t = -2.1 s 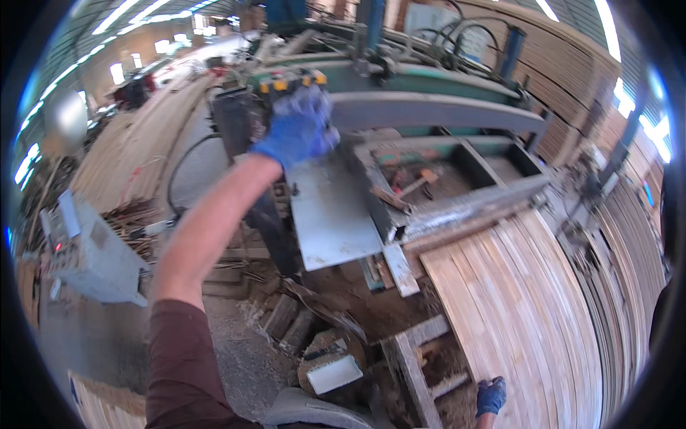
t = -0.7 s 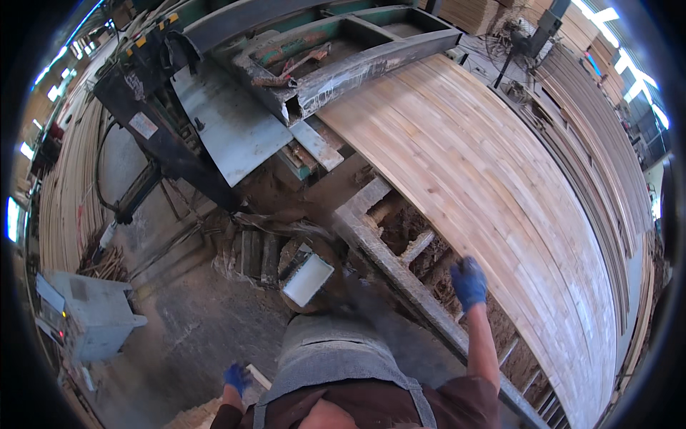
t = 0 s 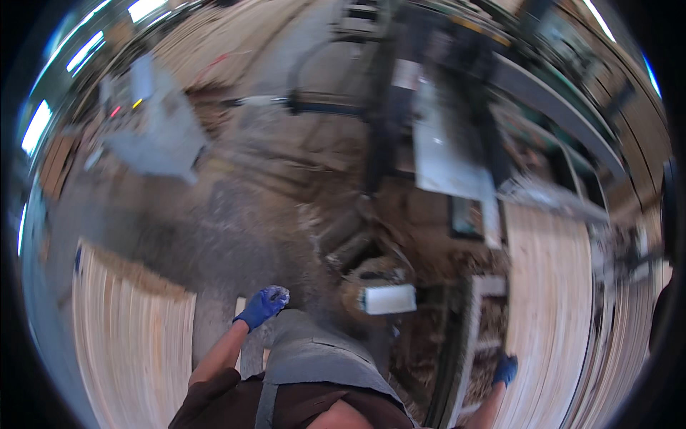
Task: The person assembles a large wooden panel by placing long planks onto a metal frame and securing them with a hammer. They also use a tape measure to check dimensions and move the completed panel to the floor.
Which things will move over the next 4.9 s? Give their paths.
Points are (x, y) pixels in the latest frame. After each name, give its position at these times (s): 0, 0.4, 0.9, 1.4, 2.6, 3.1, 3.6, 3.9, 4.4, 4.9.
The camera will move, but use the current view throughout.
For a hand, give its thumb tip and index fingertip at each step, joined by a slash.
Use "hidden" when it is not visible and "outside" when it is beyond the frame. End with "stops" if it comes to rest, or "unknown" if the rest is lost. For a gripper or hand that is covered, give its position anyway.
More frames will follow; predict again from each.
large glued wooden panel: (544, 322) outside stops
left hand: (283, 298)/(283, 295) (204, 224)/(205, 223) (158, 247)/(162, 249) (176, 125)/(179, 127) (250, 22)/(252, 23) (266, 24)/(264, 27) (282, 5)/(282, 5) (290, 3)/(290, 4) outside outside
right hand: (504, 353)/(505, 357) (364, 210)/(368, 209) (224, 89)/(228, 89) (249, 120)/(251, 124) (294, 44)/(293, 45) (304, 17)/(306, 19) (311, 1)/(311, 2) outside outside outside

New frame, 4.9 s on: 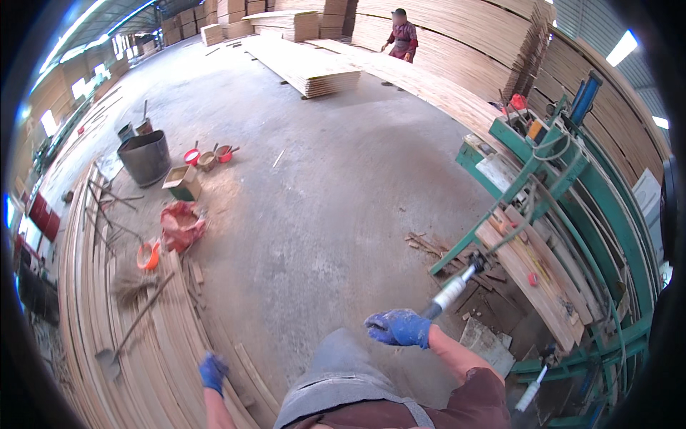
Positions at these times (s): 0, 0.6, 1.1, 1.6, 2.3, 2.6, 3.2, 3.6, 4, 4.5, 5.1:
large glued wooden panel: (445, 97) (445, 97) (445, 97) (445, 97) (425, 72) (425, 75) (454, 115) (470, 129) stops
left hand: (215, 353)/(223, 358) (281, 265)/(279, 272) (320, 114)/(322, 117) (386, 88)/(388, 95) (401, 89)/(401, 96) (400, 92)/(401, 98) (416, 114)/(416, 120) (404, 107)/(407, 113) (425, 123)/(429, 129) (407, 119)/(410, 125) (412, 123)/(414, 129)
right hand: (376, 334)/(372, 325) (375, 189)/(372, 196) (410, 187)/(403, 192) (444, 161)/(437, 163) (477, 158)/(476, 162) (484, 167)/(484, 171) (445, 141)/(441, 142) (503, 186)/(505, 192) (461, 154)/(458, 157) (500, 191)/(498, 197) (496, 185)/(494, 187)

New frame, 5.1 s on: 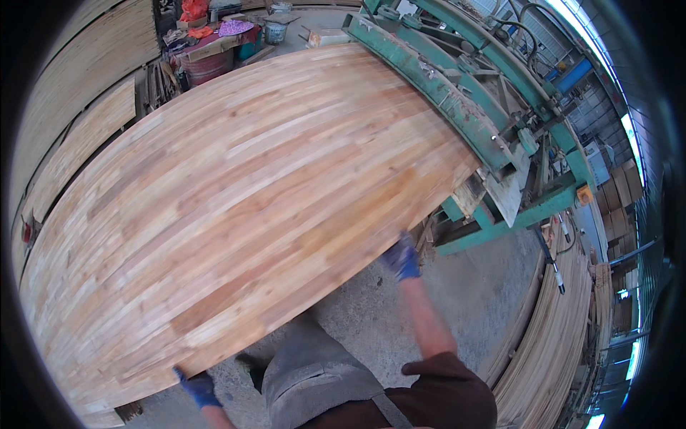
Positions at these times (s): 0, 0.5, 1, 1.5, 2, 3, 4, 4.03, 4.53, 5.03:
large glued wooden panel: (204, 220) (118, 310) (86, 349) (66, 366) (74, 367) (86, 378) (80, 391) stops
left hand: (173, 369)/(179, 356) (187, 391)/(191, 384) (144, 406)/(151, 402) (121, 417)/(128, 415) (107, 427)/(111, 423) outside outside/(134, 427) stops
right hand: (396, 234)/(383, 230) (320, 296)/(302, 298) (265, 362)/(258, 357) (189, 406)/(188, 399) outside/(141, 428) outside (151, 428)/outside (150, 428)/outside (150, 428)/(153, 428) (151, 427)/(156, 427)

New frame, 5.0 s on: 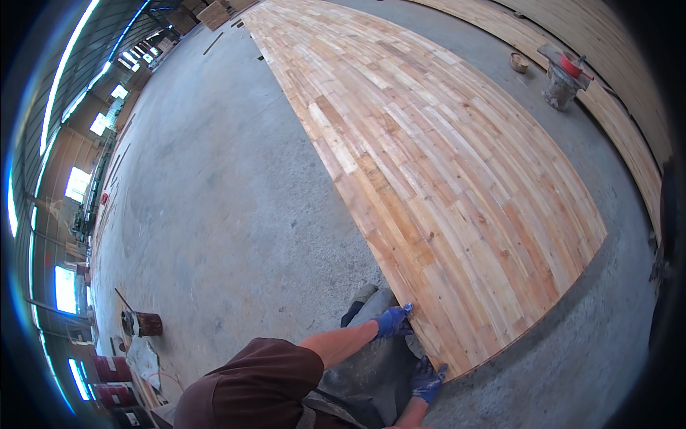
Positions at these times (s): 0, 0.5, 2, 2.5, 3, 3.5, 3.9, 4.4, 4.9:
large glued wooden panel: (399, 134) (401, 140) (390, 137) (383, 131) (367, 142) (384, 135) (430, 157) (452, 158) (445, 171)
left hand: (412, 303)/(414, 310) (409, 308)/(407, 318) (429, 303)/(431, 319) (430, 304)/(431, 318) (433, 311)/(434, 321) (427, 316)/(427, 322) (401, 307)/(404, 312) (398, 295)/(398, 303) (385, 303)/(384, 307)
right hand: (447, 365)/(436, 359) (444, 372)/(433, 363) (470, 363)/(457, 358) (472, 362)/(459, 358) (478, 369)/(469, 362) (467, 373)/(455, 365) (434, 364)/(426, 359) (432, 354)/(428, 352) (418, 364)/(419, 361)

